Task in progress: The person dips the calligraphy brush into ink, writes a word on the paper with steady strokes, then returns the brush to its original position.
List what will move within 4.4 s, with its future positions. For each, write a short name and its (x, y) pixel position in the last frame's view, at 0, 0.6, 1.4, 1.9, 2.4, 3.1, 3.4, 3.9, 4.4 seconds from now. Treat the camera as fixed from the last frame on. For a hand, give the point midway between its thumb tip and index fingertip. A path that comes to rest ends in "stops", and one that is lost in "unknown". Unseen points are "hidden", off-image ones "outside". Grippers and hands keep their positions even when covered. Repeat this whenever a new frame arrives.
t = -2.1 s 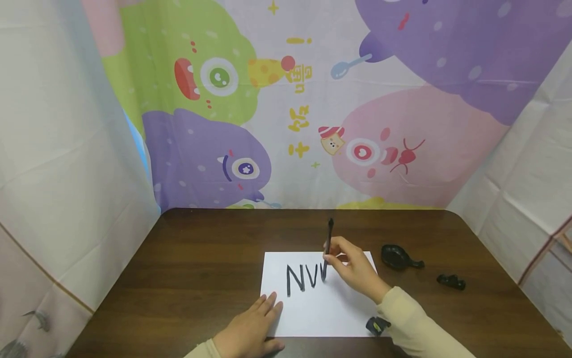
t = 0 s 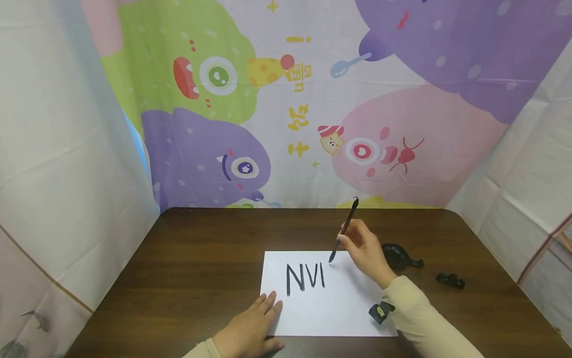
black calligraphy brush: (344, 231) (340, 234) (339, 238) (340, 241) (341, 245) (340, 250) (343, 243) (346, 228) (341, 229)
right hand: (336, 231) (332, 233) (331, 238) (331, 241) (331, 244) (332, 250) (334, 243) (338, 229) (333, 229)

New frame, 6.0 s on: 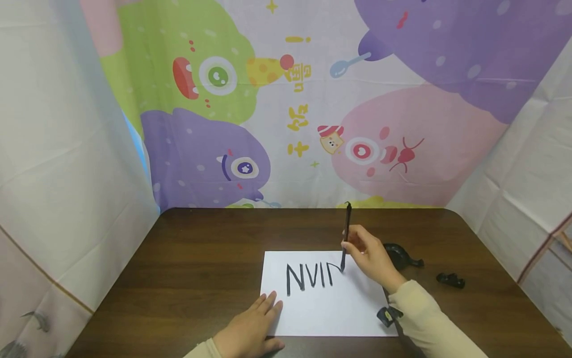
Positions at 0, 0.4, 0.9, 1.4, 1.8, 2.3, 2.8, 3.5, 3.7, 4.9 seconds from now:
black calligraphy brush: (346, 238) (344, 242) (336, 249) (334, 245) (349, 234) (362, 224) (369, 220) (366, 227) (365, 229) (360, 238)
right hand: (338, 237) (335, 242) (328, 248) (326, 245) (340, 234) (352, 226) (358, 222) (355, 227) (354, 229) (349, 237)

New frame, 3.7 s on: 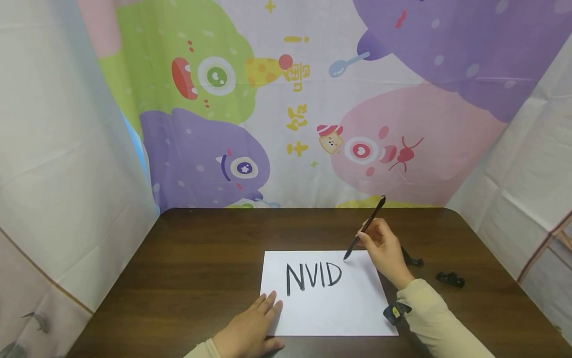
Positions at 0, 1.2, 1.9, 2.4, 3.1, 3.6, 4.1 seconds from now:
black calligraphy brush: (365, 229) (359, 238) (360, 243) (360, 248) (370, 233) (367, 228) (362, 232)
right hand: (353, 228) (349, 237) (350, 243) (350, 248) (359, 233) (358, 228) (353, 232)

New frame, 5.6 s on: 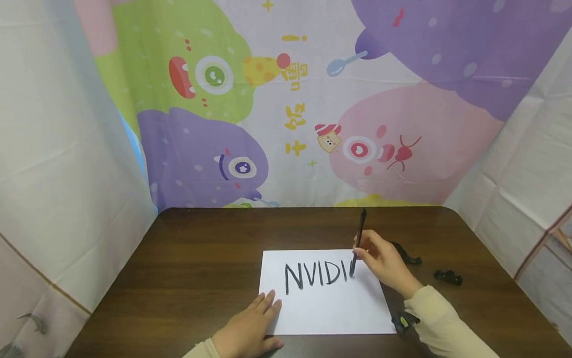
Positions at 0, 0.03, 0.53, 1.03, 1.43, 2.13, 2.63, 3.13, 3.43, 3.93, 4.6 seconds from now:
black calligraphy brush: (357, 244) (357, 244) (357, 248) (368, 233) (372, 228) (373, 229) (372, 232) (374, 237) (377, 241) (381, 245) (372, 237)
right hand: (348, 243) (348, 243) (347, 248) (358, 234) (361, 229) (361, 230) (361, 232) (363, 236) (366, 241) (371, 244) (361, 237)

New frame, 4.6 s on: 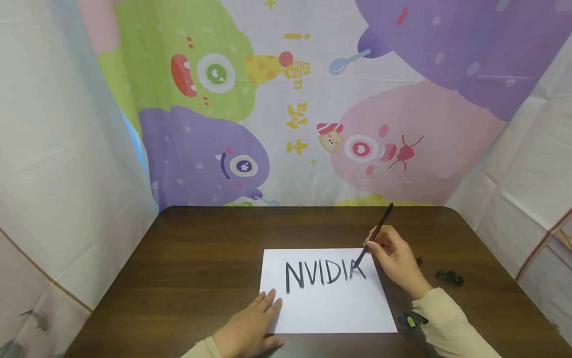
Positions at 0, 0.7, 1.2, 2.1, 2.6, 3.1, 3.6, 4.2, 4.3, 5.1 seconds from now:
black calligraphy brush: (374, 237) (374, 238) (375, 238) (375, 238) (391, 222) (423, 203) (448, 206) (450, 231) (448, 238) (444, 254)
right hand: (363, 237) (362, 239) (365, 238) (365, 238) (379, 221) (413, 199) (437, 196) (439, 220) (438, 226) (433, 241)

